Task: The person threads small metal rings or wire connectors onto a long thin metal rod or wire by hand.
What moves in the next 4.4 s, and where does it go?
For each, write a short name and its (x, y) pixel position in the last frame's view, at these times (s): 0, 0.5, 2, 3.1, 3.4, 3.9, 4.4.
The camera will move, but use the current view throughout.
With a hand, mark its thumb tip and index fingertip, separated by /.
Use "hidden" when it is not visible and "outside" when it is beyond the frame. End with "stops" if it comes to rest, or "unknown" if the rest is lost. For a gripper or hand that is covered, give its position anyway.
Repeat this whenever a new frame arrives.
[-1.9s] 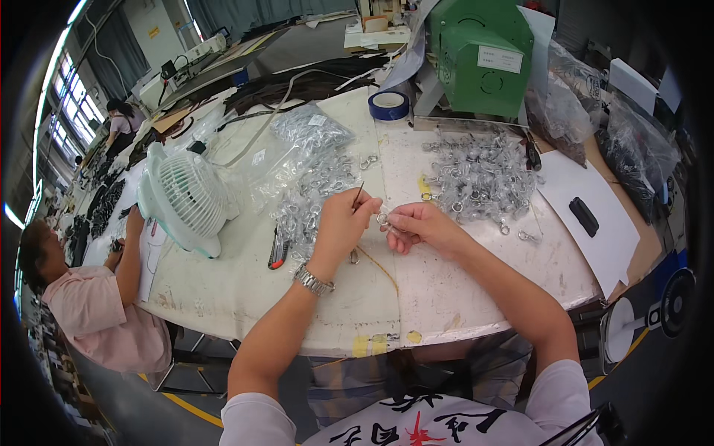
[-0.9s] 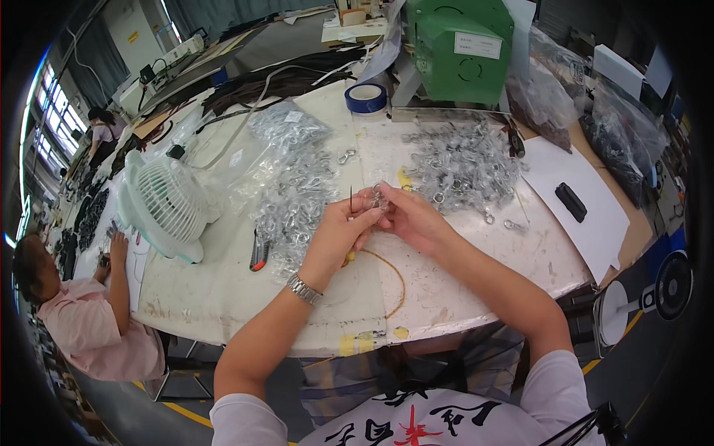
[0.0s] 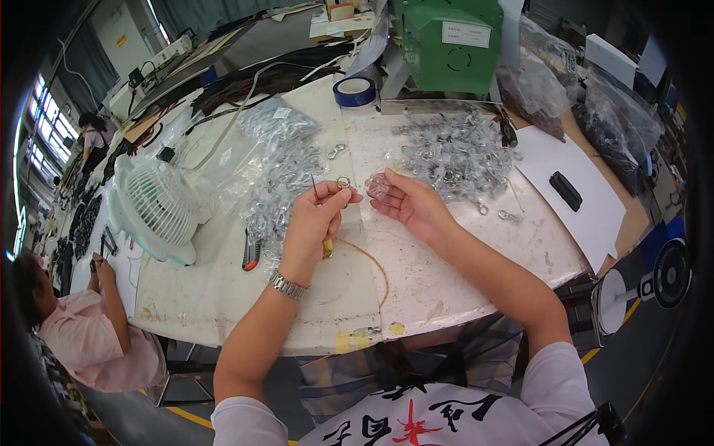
yellow-handled awl with cord: (321, 216) (322, 215) (333, 202) (329, 208) (331, 217) (329, 211) (344, 230)
metal swivel clasp with plastic wrap: (346, 186) (355, 195) (368, 190) (368, 205) (359, 207) (365, 207) (373, 205)
left hand: (349, 193)/(353, 196) (349, 192)/(354, 193) (359, 199)/(355, 204) (361, 196)/(365, 201) (359, 197)/(359, 200) (359, 194)/(365, 197) (369, 213)/(379, 215)
right hand: (391, 172)/(378, 178) (389, 175)/(375, 182) (384, 183)/(369, 190) (372, 199)/(364, 215) (363, 209)/(359, 221) (373, 203)/(371, 218) (377, 206)/(378, 220)

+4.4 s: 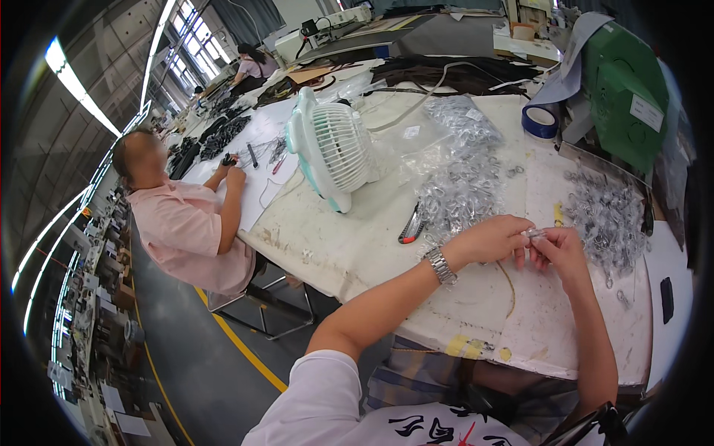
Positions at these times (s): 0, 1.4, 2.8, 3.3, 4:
yellow-handled awl with cord: (502, 245) (484, 188) (494, 205) (493, 224) (502, 237)
metal swivel clasp with plastic wrap: (533, 234) (524, 189) hidden hidden hidden
left hand: (530, 240)/(535, 246) (493, 174)/(502, 181) (513, 204)/(510, 215) (522, 218)/(520, 221) (533, 236)/(534, 243)
right hand: (535, 237)/(531, 250) (530, 195)/(531, 193) (524, 232)/(523, 235) (536, 220)/(535, 219) (561, 206)/(554, 218)

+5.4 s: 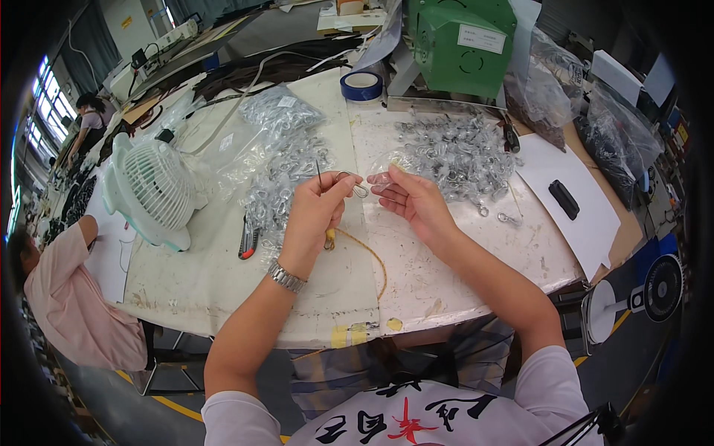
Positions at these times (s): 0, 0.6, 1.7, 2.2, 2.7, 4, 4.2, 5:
yellow-handled awl with cord: (324, 203) (332, 196) (330, 192) (339, 196) (330, 205) (342, 215) (346, 206) (301, 163)
metal swivel clasp with plastic wrap: (358, 190) (364, 185) (371, 180) (372, 181) (368, 206) (366, 194) (369, 191) hidden
left hand: (351, 180)/(358, 183) (359, 187)/(363, 184) (357, 182)/(358, 173) (361, 186)/(363, 178) (363, 191)/(365, 195) (363, 206)/(378, 196) (362, 199)/(373, 187) (305, 153)/(317, 155)
right hand: (395, 166)/(379, 177) (393, 171)/(377, 180) (387, 173)/(370, 179) (379, 181)/(368, 193) (371, 199)/(364, 213) (371, 198)/(370, 212) (371, 197)/(368, 211) (343, 227)/(347, 220)

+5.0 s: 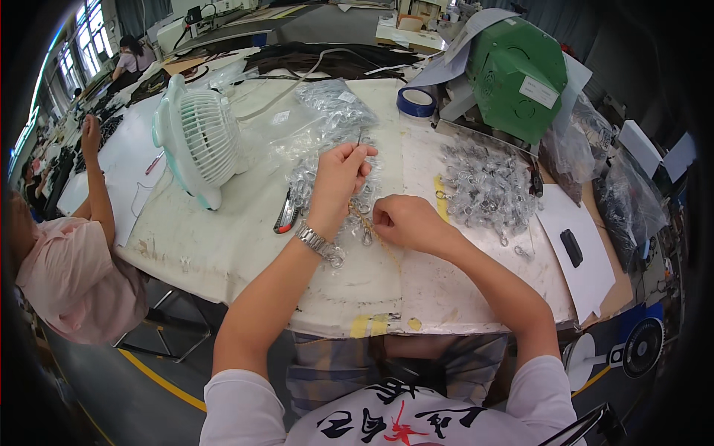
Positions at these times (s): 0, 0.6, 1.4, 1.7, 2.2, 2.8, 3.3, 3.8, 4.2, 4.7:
yellow-handled awl with cord: (357, 156) (384, 184) (386, 183) (379, 182) (402, 196) (403, 212) (393, 225) (385, 211) (398, 202) (384, 192)
metal swivel clasp with plastic wrap: hidden (409, 196) (412, 222) (412, 214) (414, 218) (424, 199) (426, 207) (414, 195) (425, 194) (421, 191)
left hand: (364, 148)/(373, 153) (399, 187)/(392, 195) (403, 201)/(398, 202) (398, 193)/(397, 194) (410, 200)/(402, 203) (427, 215)/(420, 221) (423, 218)/(422, 226) (415, 206)/(415, 212) (422, 203)/(418, 212) (414, 188)/(412, 188)
right hand: (378, 226)/(383, 220) (422, 196)/(421, 198) (411, 206)/(411, 208) (415, 201)/(415, 204) (414, 202)/(407, 204) (433, 188)/(428, 182) (439, 185)/(431, 185) (429, 186)/(412, 186) (430, 193)/(418, 197) (431, 190)/(422, 195)

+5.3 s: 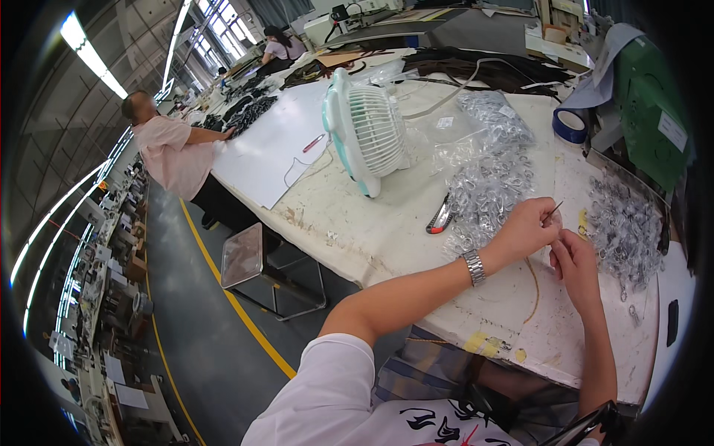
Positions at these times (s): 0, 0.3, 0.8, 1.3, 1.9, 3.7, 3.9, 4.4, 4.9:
yellow-handled awl with cord: (547, 216) (527, 211) (547, 225) (550, 229) (495, 172) (535, 199) (539, 206) (542, 217) (542, 215)
metal swivel clasp with plastic wrap: hidden hidden hidden hidden hidden (547, 226) (547, 237) (552, 241) (556, 247)
left hand: (555, 227)/(552, 227) (543, 204)/(547, 205) (549, 230)/(558, 230) (550, 230)/(559, 228) (506, 156)/(515, 161) (547, 209)/(540, 213) (548, 217)/(541, 221) (554, 227)/(546, 229) (555, 227)/(548, 229)
right hand: (556, 244)/(551, 249) (554, 243)/(548, 255) (559, 233)/(551, 248) (555, 238)/(548, 248) (575, 180)/(569, 174) (564, 236)/(556, 231) (560, 229)/(550, 229) (554, 243)/(551, 246) (555, 256)/(546, 249)

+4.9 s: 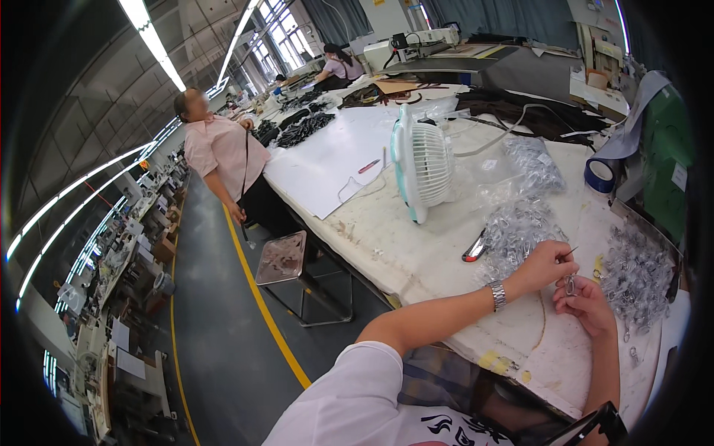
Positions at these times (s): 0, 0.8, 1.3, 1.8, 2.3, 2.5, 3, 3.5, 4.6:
yellow-handled awl with cord: (562, 256) (562, 257) (565, 260) (569, 276) (564, 291) (547, 283) (551, 287) (548, 275) (553, 275)
metal swivel clasp with plastic wrap: (571, 285) (572, 281) (571, 284) (588, 274) (592, 281) (575, 277) (582, 275) stops
left hand: (573, 268)/(566, 270) (574, 265)/(565, 272) (574, 269)/(566, 273) (584, 281)/(587, 270) (584, 282)/(585, 289) (573, 285)/(572, 294) (575, 284)/(575, 293) (574, 272)/(573, 282) (574, 276)/(578, 264)
right hand: (569, 293)/(562, 287) (569, 287)/(566, 296) (568, 287)/(564, 297) (595, 265)/(585, 264) (600, 266)/(585, 266) (587, 265)/(569, 267) (603, 260)/(583, 257) (601, 264)/(584, 263) (600, 268)/(585, 261)

